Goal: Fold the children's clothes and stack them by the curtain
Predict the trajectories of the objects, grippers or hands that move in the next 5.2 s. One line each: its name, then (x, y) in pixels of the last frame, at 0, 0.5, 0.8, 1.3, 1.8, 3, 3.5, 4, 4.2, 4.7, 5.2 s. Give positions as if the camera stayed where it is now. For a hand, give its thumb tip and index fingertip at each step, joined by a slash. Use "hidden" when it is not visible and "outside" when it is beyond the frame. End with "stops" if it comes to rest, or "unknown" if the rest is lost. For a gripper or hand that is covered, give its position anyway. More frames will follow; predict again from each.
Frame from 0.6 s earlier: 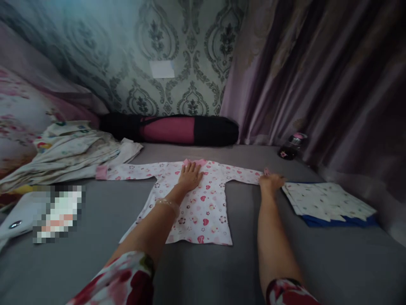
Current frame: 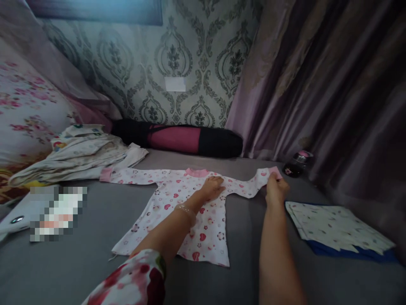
left hand: (224, 188)/(224, 182) (229, 192)/(226, 179) (231, 195)/(226, 178) (196, 189)/(194, 182) (173, 186)/(174, 179) (172, 186)/(175, 177) (177, 192)/(181, 184) (176, 194)/(180, 188) (176, 194)/(180, 189) (176, 194)/(178, 190) (166, 199)/(169, 191)
right hand: (273, 173)/(269, 176) (276, 164)/(277, 167) (261, 160)/(261, 162) (238, 153)/(236, 155) unknown

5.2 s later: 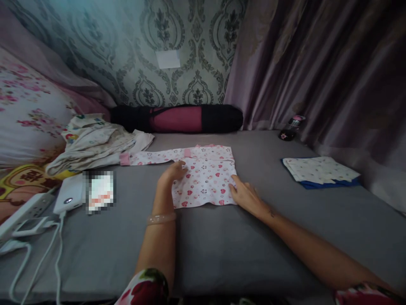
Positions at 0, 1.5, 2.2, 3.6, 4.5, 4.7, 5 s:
left hand: (186, 171)/(186, 166) (167, 158)/(166, 155) (115, 172)/(121, 168) unknown
right hand: (232, 185)/(232, 180) (187, 156)/(187, 153) (137, 168)/(132, 168) (176, 153)/(179, 151) (220, 143)/(209, 144) (224, 144)/(212, 145) (217, 143)/(216, 144)

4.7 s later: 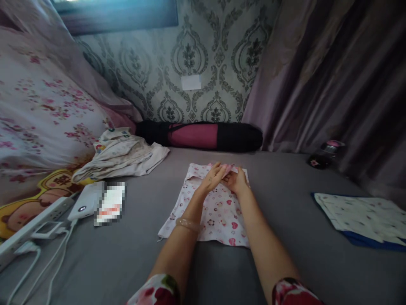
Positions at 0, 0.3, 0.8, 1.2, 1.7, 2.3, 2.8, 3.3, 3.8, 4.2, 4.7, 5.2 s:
left hand: (224, 166)/(227, 167) (196, 164)/(199, 160) (193, 177)/(196, 168) (199, 174)/(201, 166) (212, 176)/(211, 170) (203, 174)/(200, 168) (210, 202)/(211, 190) (195, 217)/(195, 201) (178, 214)/(174, 205) (171, 222)/(165, 225) (171, 226)/(165, 227) (167, 211)/(171, 204)
right hand: (239, 167)/(225, 167) (231, 165)/(229, 166) (235, 173)/(234, 168) (235, 171)/(234, 163) (215, 177)/(215, 170) (232, 175)/(236, 170) (216, 202)/(218, 190) (225, 222)/(224, 205) (249, 223)/(252, 209) (256, 234)/(258, 235) (256, 238)/(258, 239) (260, 233)/(251, 217)

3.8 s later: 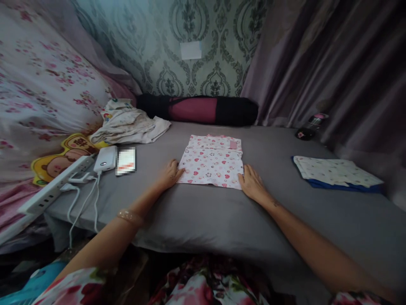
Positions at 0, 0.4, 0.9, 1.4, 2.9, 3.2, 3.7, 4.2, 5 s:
white and pink patterned child's shirt: (213, 161) (212, 160) (213, 161) (213, 153) (214, 145) stops
left hand: (183, 169)/(179, 164) (179, 174)/(173, 177) (179, 174)/(174, 176) (176, 161)/(178, 159) (190, 134)/(192, 134) (191, 135)/(192, 135) (190, 138)/(188, 136) (208, 141)/(209, 136) (208, 144)/(206, 139)
right hand: (240, 175)/(243, 167) (244, 181)/(246, 182) (243, 182)/(245, 183) (246, 175)/(241, 168) (237, 137)/(239, 139) (237, 138)/(238, 140) (240, 141)/(240, 143) (217, 140)/(217, 135) (213, 144)/(215, 139)

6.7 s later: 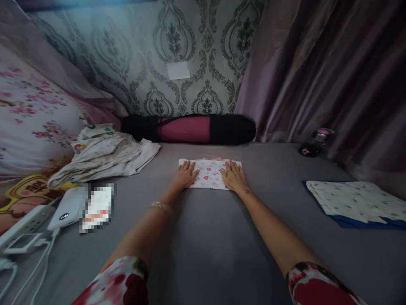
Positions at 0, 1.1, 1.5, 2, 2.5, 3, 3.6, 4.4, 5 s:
left hand: (197, 172)/(194, 164) (207, 173)/(205, 166) (204, 171)/(204, 164) (196, 172)/(195, 164) (181, 176)/(179, 169) (174, 175)/(174, 167) (171, 176)/(173, 167) (177, 175)/(178, 166) (184, 179)/(186, 171)
right hand: (222, 171)/(226, 163) (216, 171)/(217, 164) (207, 170)/(207, 163) (205, 170)/(206, 163) (195, 170)/(198, 163) (184, 167)/(187, 161) (180, 168)/(183, 162) (182, 168)/(183, 160) (188, 170)/(189, 163)

